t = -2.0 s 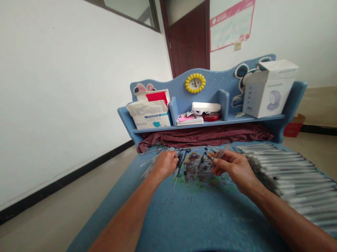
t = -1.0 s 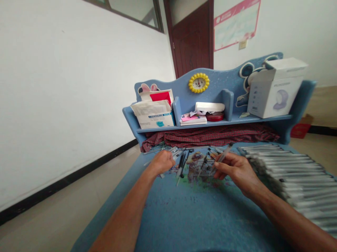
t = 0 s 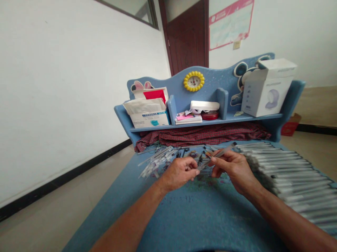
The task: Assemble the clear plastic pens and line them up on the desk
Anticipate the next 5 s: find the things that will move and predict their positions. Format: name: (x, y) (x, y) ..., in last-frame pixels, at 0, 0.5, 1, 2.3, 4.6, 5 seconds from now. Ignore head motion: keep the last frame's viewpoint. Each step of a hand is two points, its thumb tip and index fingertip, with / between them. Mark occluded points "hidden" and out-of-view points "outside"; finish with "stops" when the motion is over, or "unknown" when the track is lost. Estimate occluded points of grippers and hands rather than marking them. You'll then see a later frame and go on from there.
clear plastic pen: (216, 157) (216, 160) (217, 160) (265, 174) hidden hidden
clear plastic pen: hidden hidden hidden hidden (215, 154) (204, 150)
left hand: (200, 173)/(198, 172) (203, 171)/(201, 175) (202, 169)/(200, 174) (199, 164)/(194, 170) (191, 170)/(188, 173) (192, 172)/(192, 173)
right hand: (211, 159)/(211, 158) (211, 161)/(213, 160) (213, 161)/(214, 160) (278, 173)/(270, 175) (221, 161)/(222, 162) (211, 160)/(212, 165)

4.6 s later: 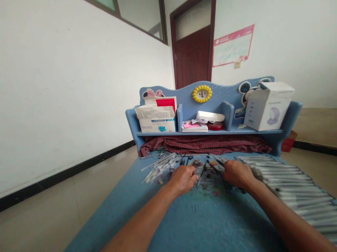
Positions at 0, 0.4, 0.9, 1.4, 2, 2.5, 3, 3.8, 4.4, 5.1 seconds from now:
clear plastic pen: (220, 162) (210, 158) (227, 150) (229, 150) (214, 159) (211, 159) (211, 166) (213, 165) (209, 165) (209, 165)
thin pen refill: (202, 173) (201, 170) (199, 167) (204, 166) hidden hidden hidden hidden hidden hidden
left hand: (197, 177)/(194, 180) (198, 179)/(198, 181) (193, 174)/(193, 177) (197, 175)/(197, 178) (209, 169)/(206, 169) (205, 165)/(203, 167) (204, 163)/(201, 169) (211, 203)/(210, 207) (200, 164)/(197, 165) (202, 165)/(199, 165)
right hand: (227, 170)/(227, 171) (218, 168)/(219, 173) (220, 157)/(222, 160) (222, 155)/(224, 158) (210, 166)/(212, 170) (210, 165)/(212, 168) (215, 168)/(212, 165) stops

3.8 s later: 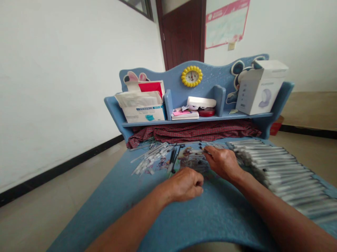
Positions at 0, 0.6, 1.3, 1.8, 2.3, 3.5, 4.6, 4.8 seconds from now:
left hand: (200, 190)/(199, 194) (188, 153)/(186, 154) (190, 154)/(187, 154) (190, 154)/(188, 155) (190, 154)/(187, 154) stops

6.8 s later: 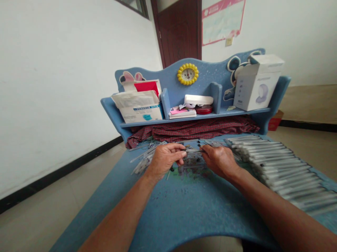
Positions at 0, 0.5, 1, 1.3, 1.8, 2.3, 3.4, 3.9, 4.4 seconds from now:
clear plastic pen: (197, 152) (197, 151) (197, 151) (197, 153) (197, 154) (195, 152) (191, 157) stops
right hand: (204, 152)/(202, 150) (204, 151)/(204, 151) (204, 152)/(204, 152) (204, 153)/(204, 153) (204, 154)/(204, 156) (202, 153)/(203, 156) (198, 160)/(195, 163) stops

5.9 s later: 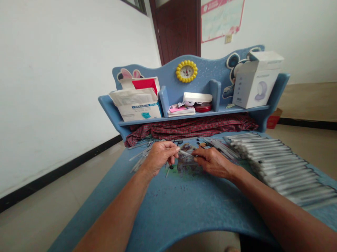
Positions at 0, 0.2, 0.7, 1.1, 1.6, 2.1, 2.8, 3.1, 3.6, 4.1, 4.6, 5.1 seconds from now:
clear plastic pen: (190, 155) (190, 155) (190, 155) (190, 155) (190, 155) (190, 156) (190, 156) (190, 155) (190, 153) (192, 150) (191, 152) (204, 141)
left hand: (181, 149)/(179, 153) (181, 148)/(180, 151) (181, 147)/(179, 153) (182, 150)/(180, 152) (182, 151)/(180, 155) (182, 151)/(180, 155) (183, 151)/(180, 155) (182, 149)/(181, 155) (180, 146)/(178, 156) (171, 155)/(169, 159) (152, 168)/(147, 168) (162, 159)/(164, 155)
right hand: (196, 158)/(192, 162) (196, 158)/(192, 161) (196, 159)/(192, 162) (196, 159)/(193, 163) (196, 159)/(195, 164) (195, 159)/(194, 165) (195, 161)/(195, 166) (195, 160)/(195, 166) (195, 159)/(195, 165) (194, 157)/(194, 161) (194, 158)/(195, 162) (202, 142)/(202, 149)

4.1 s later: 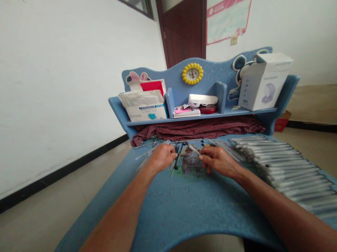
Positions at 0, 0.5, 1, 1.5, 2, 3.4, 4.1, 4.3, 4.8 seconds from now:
clear plastic pen: (197, 151) (197, 152) (210, 142) (209, 144) (207, 147) (205, 151) (198, 152) (197, 154) (202, 148)
clear pen cap: hidden hidden (166, 151) (190, 160) (193, 161) (192, 156) (188, 152) hidden hidden
left hand: (176, 156)/(174, 159) (158, 168)/(153, 167) (167, 159)/(169, 155) (193, 165)/(194, 159) (193, 166)/(195, 163) (194, 156)/(192, 160) (188, 153)/(185, 157) (192, 157)/(188, 161) (187, 144)/(184, 155)
right hand: (199, 158)/(199, 162) (199, 159)/(200, 163) (207, 144)/(207, 150) (209, 143)/(209, 145) (207, 146)/(208, 145) (205, 147)/(206, 149) (198, 154)/(197, 153) (203, 157)/(198, 156) (217, 154)/(210, 152)

